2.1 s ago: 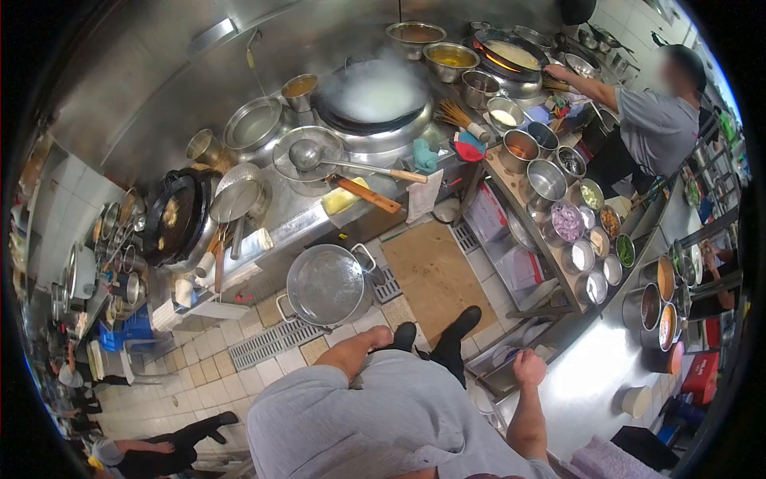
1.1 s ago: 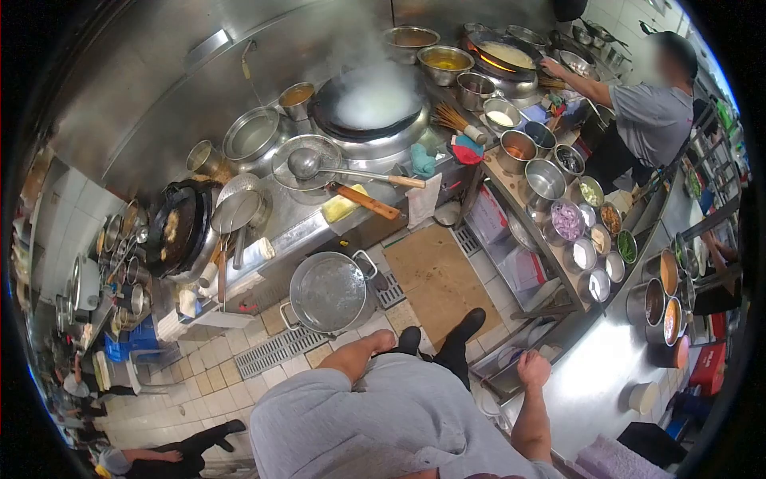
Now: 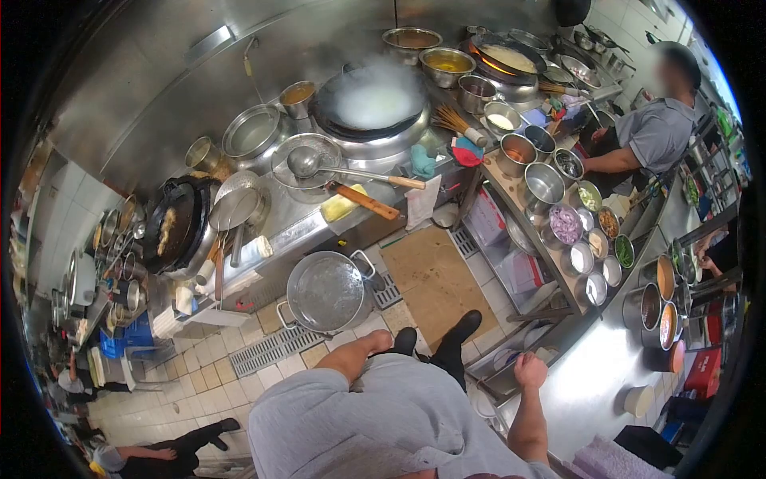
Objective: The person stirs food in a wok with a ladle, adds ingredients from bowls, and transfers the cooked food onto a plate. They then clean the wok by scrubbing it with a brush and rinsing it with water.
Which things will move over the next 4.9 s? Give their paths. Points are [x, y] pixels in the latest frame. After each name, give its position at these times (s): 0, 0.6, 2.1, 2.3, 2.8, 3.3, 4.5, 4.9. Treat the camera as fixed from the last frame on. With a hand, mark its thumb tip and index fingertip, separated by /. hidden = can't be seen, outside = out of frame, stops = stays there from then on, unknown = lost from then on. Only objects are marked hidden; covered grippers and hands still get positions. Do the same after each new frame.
teal cloth: [423, 162] [423, 162] [423, 162] [423, 162] [423, 162] [423, 162] [419, 152] [360, 149]
left hand: [388, 344]/[384, 346] [389, 344]/[383, 346] [381, 336]/[386, 340] [382, 325]/[388, 330] [390, 313]/[394, 318] [436, 291]/[439, 290] [427, 153]/[408, 157] [352, 139]/[362, 135]
right hand: [522, 355]/[526, 362] [522, 355]/[526, 362] [524, 362]/[524, 367] [525, 360]/[526, 366] [521, 344]/[520, 347] [490, 307]/[488, 311] [415, 179]/[407, 185] [361, 155]/[362, 165]

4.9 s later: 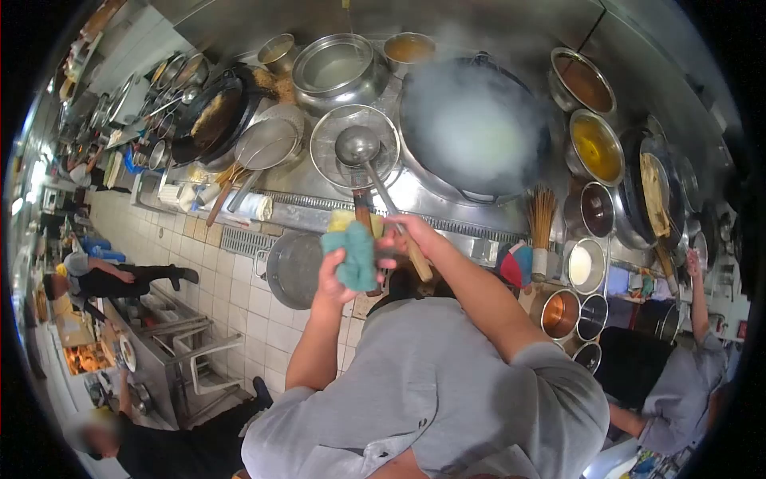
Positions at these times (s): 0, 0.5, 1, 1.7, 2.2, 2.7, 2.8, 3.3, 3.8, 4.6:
long steel ladle with wooden grip: [382, 195] [487, 196] [505, 221] [472, 240] [532, 221] [487, 212] [485, 213] [555, 267] [561, 252] [528, 227]
teal cloth: [352, 255] [335, 257] [362, 254] [332, 250] [354, 272] [370, 269] [371, 268] [387, 260] stops
left hand: [343, 247]/[374, 230] [326, 245]/[350, 247] [358, 243]/[368, 244] [332, 242]/[339, 239] [363, 272]/[361, 260] [381, 273]/[380, 262] [383, 273]/[382, 261] [399, 262]/[400, 252] [402, 266]/[401, 256] [395, 257]/[399, 253]
right hand: [389, 214]/[383, 224] [476, 260]/[482, 242] [492, 245]/[493, 244] [469, 294]/[474, 264] [521, 252]/[532, 234] [499, 234]/[490, 228] [503, 239]/[491, 231] [556, 312]/[551, 291] [540, 297]/[554, 274] [518, 248]/[534, 228]

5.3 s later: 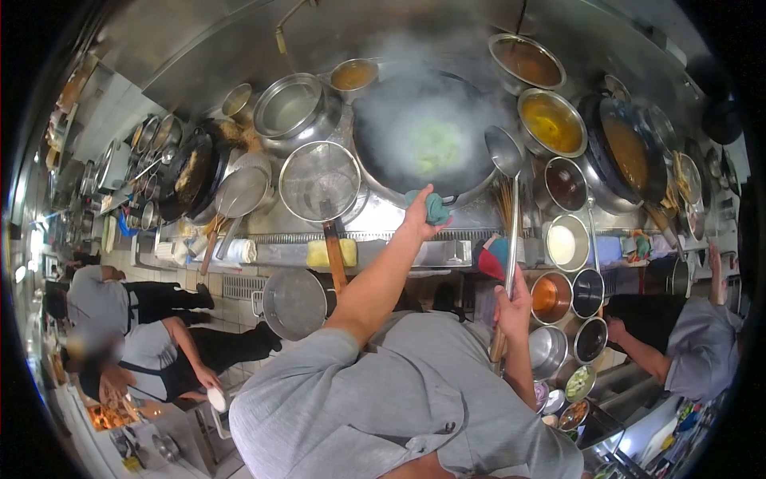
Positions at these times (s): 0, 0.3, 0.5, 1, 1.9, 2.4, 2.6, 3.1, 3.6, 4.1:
long steel ladle with wooden grip: [516, 222] [503, 219] [496, 219] [472, 206] [346, 165] [482, 180] [553, 183] [570, 172] [588, 174] [483, 169]
teal cloth: [430, 206] [427, 207] [409, 215] [370, 243] [371, 217] [397, 237] [415, 236] [419, 212] [426, 217] hidden
black wok with loop handles: [429, 134] [422, 137] [416, 147] [377, 164] [338, 126] [397, 152] [423, 147] [431, 137] [436, 133] [423, 129]
green pepper slices: [436, 146] [425, 149] [424, 154] [393, 180] [323, 190] stops
left hand: [430, 186]/[435, 196] [428, 194]/[428, 197] [413, 206]/[411, 206] [373, 232]/[374, 234] [364, 210]/[385, 205] [400, 225]/[404, 228] [422, 229]/[420, 230] [424, 201]/[424, 202] [432, 206]/[435, 209] [463, 287]/[468, 264]
right hand: [498, 289]/[513, 263] [490, 283]/[505, 256] [485, 286]/[499, 257] [470, 270]/[483, 237] [377, 243]/[370, 188] [484, 254]/[500, 215] [541, 229]/[561, 203] [560, 196]/[563, 186] [579, 205]/[580, 194] [473, 213]/[488, 195]

